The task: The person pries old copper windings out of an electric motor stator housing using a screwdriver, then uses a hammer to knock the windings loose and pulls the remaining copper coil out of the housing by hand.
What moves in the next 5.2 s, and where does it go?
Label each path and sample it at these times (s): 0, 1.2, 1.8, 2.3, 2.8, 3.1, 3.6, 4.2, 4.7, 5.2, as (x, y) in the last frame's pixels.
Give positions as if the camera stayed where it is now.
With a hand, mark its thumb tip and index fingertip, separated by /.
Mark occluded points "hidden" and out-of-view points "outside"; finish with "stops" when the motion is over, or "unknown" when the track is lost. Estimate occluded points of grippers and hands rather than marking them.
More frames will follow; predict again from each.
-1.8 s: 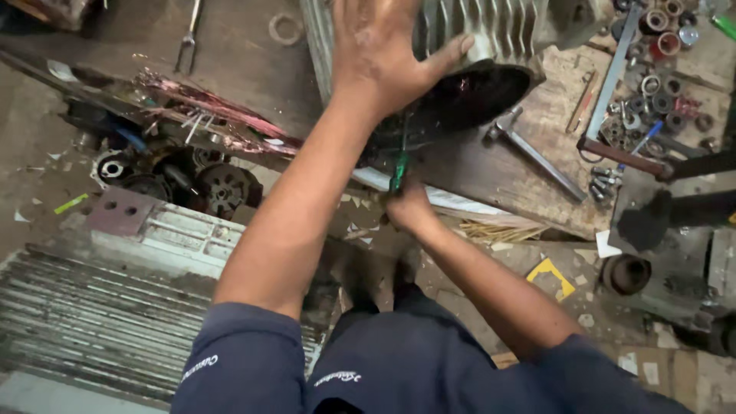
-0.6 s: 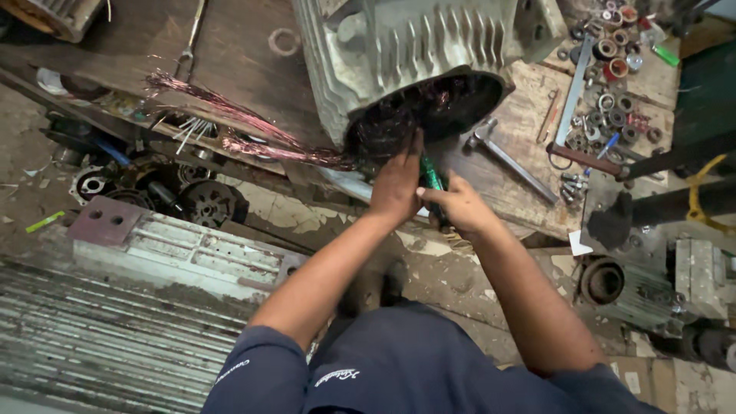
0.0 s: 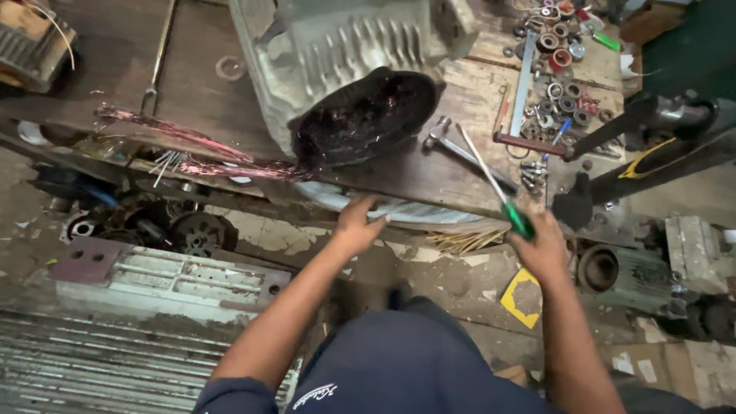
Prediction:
green-handled screwdriver: (501, 195) (476, 146) stops
left hand: (388, 218)/(384, 200) (311, 224)/(356, 176) (352, 162)/(331, 139) (334, 126)/(330, 126) (334, 117)/(328, 113) (332, 121)/(327, 121) (327, 134)/(323, 137) (341, 137)/(339, 131) (338, 135)/(337, 131) (332, 138)/(332, 133)
right hand: (509, 237)/(521, 211) (357, 210)/(343, 175) (370, 171)/(369, 157) (384, 175)/(385, 166) (373, 181)/(373, 164) (386, 203)/(382, 185) (355, 132)/(341, 112) (358, 127)/(347, 110) (354, 123)/(345, 111) (350, 128)/(341, 113)

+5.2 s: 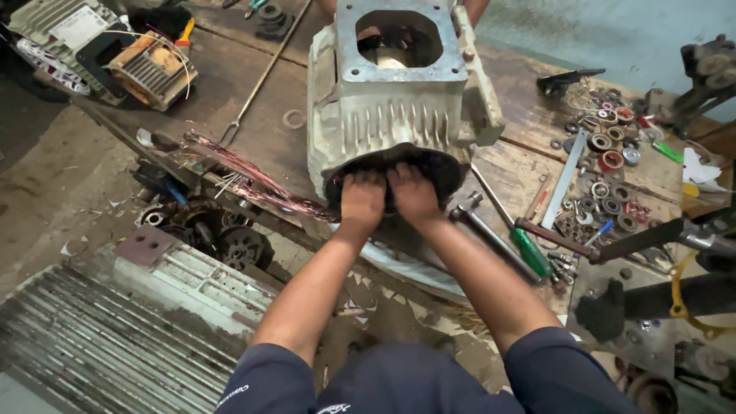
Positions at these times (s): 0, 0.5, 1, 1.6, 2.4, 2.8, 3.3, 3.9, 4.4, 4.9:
left hand: (377, 189)/(378, 184) (374, 186)/(374, 181) (373, 188)/(374, 182) (375, 191)/(375, 186) (375, 191)/(375, 185) (377, 188)/(376, 184) (383, 212)/(380, 185) (406, 234)/(389, 196) (399, 238)/(382, 207) (380, 215)/(365, 194)
right hand: (395, 184)/(390, 169) (392, 182)/(388, 168) (393, 196)/(388, 167) (556, 340)/(546, 316) (396, 182)/(391, 172) (398, 183)/(389, 167) (406, 187)/(393, 168) (394, 182)/(392, 163) (385, 181)/(385, 168) (384, 181)/(383, 170)

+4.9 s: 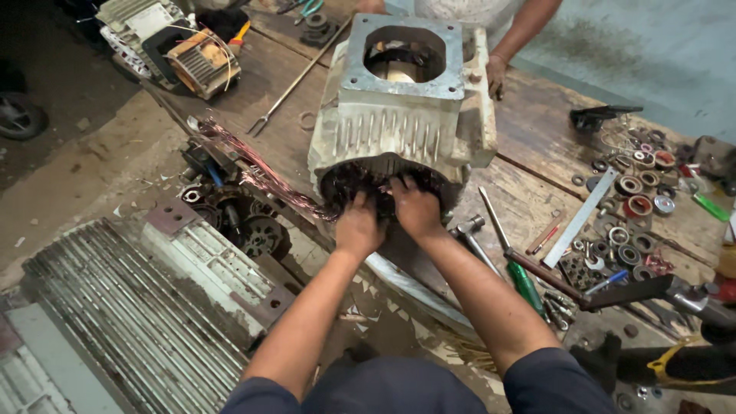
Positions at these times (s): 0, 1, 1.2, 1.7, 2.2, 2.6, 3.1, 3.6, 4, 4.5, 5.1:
left hand: (383, 223)/(373, 201) (399, 233)/(376, 195) (399, 231)/(375, 192) (400, 235)/(375, 195) (397, 247)/(390, 225) (383, 243)/(376, 241) (369, 258)/(368, 250) (383, 251)/(380, 241) (395, 227)/(386, 189) (385, 234)/(383, 194) (401, 185)/(410, 195)
right hand: (393, 191)/(394, 180) (396, 188)/(396, 176) (400, 189)/(396, 175) (394, 191)/(395, 180) (396, 190)/(397, 178) (393, 201)/(403, 172) (405, 217)/(418, 198) (406, 226)/(412, 220) (401, 206)/(407, 196) (408, 223)/(413, 214) (428, 197)/(432, 191)

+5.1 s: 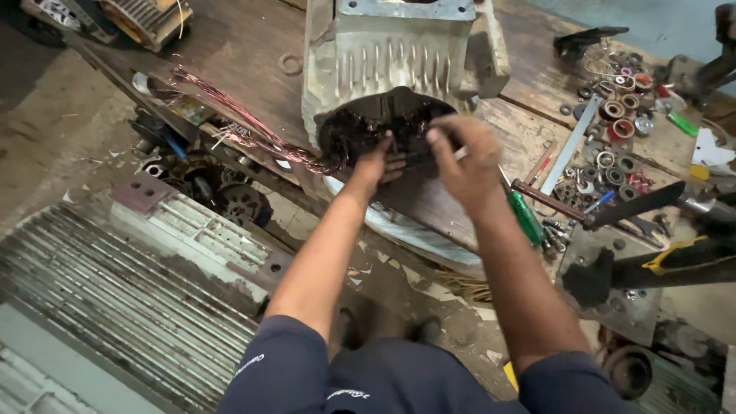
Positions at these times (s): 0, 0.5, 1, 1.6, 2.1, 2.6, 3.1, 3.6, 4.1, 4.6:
left hand: (391, 130)/(398, 141) (401, 127)/(405, 142) (402, 163)/(385, 169) (396, 165)/(384, 162) (396, 161)/(384, 166) (391, 154)/(378, 156) (391, 156)/(378, 165) (393, 162)/(383, 171) stops
right hand: (434, 134)/(438, 126) (401, 70)/(428, 8) (400, 66)/(416, 11) (406, 65)/(421, 12) (409, 65)/(423, 13) (401, 63)/(415, 11) stops

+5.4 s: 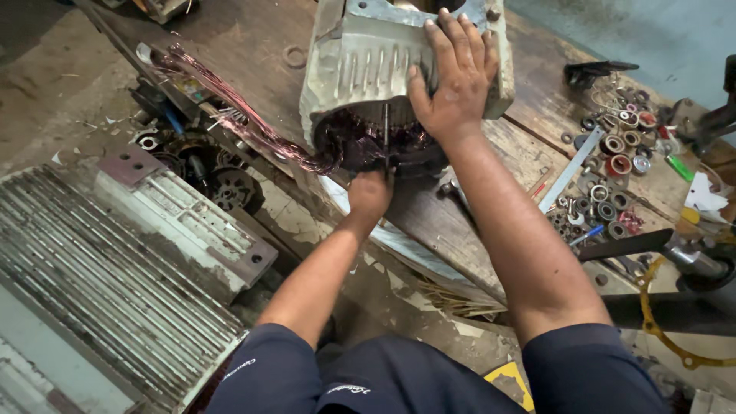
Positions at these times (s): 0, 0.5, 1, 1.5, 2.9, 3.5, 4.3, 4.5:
left hand: (394, 170)/(383, 181) (392, 173)/(382, 182) (391, 175)/(381, 185) (391, 178)/(383, 187) (392, 167)/(380, 179) (387, 158)/(380, 158) (386, 176)/(383, 181) (390, 174)/(382, 178)
right hand: (413, 71)/(432, 22) (414, 71)/(433, 23) (415, 70)/(432, 23) (413, 70)/(432, 22) (399, 67)/(420, 19) stops

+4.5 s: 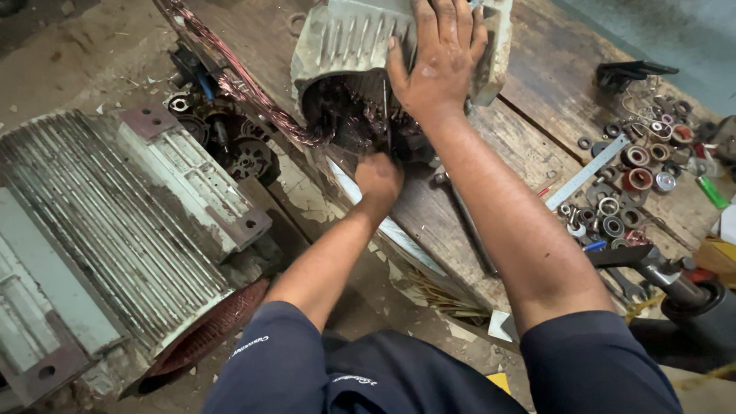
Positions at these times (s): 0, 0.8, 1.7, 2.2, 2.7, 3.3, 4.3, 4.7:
left hand: (393, 160)/(385, 163) (401, 167)/(390, 174) (392, 171)/(388, 174) (389, 173)/(386, 178) (389, 178)/(381, 182) (388, 177)/(380, 176) (383, 179)/(380, 177) (392, 178)/(389, 182)
right hand: (393, 42)/outside (396, 42)/outside (397, 40)/outside (397, 40)/(423, 6) (395, 38)/(424, 10) (398, 42)/(426, 10) (398, 42)/outside (393, 135)/(405, 129)

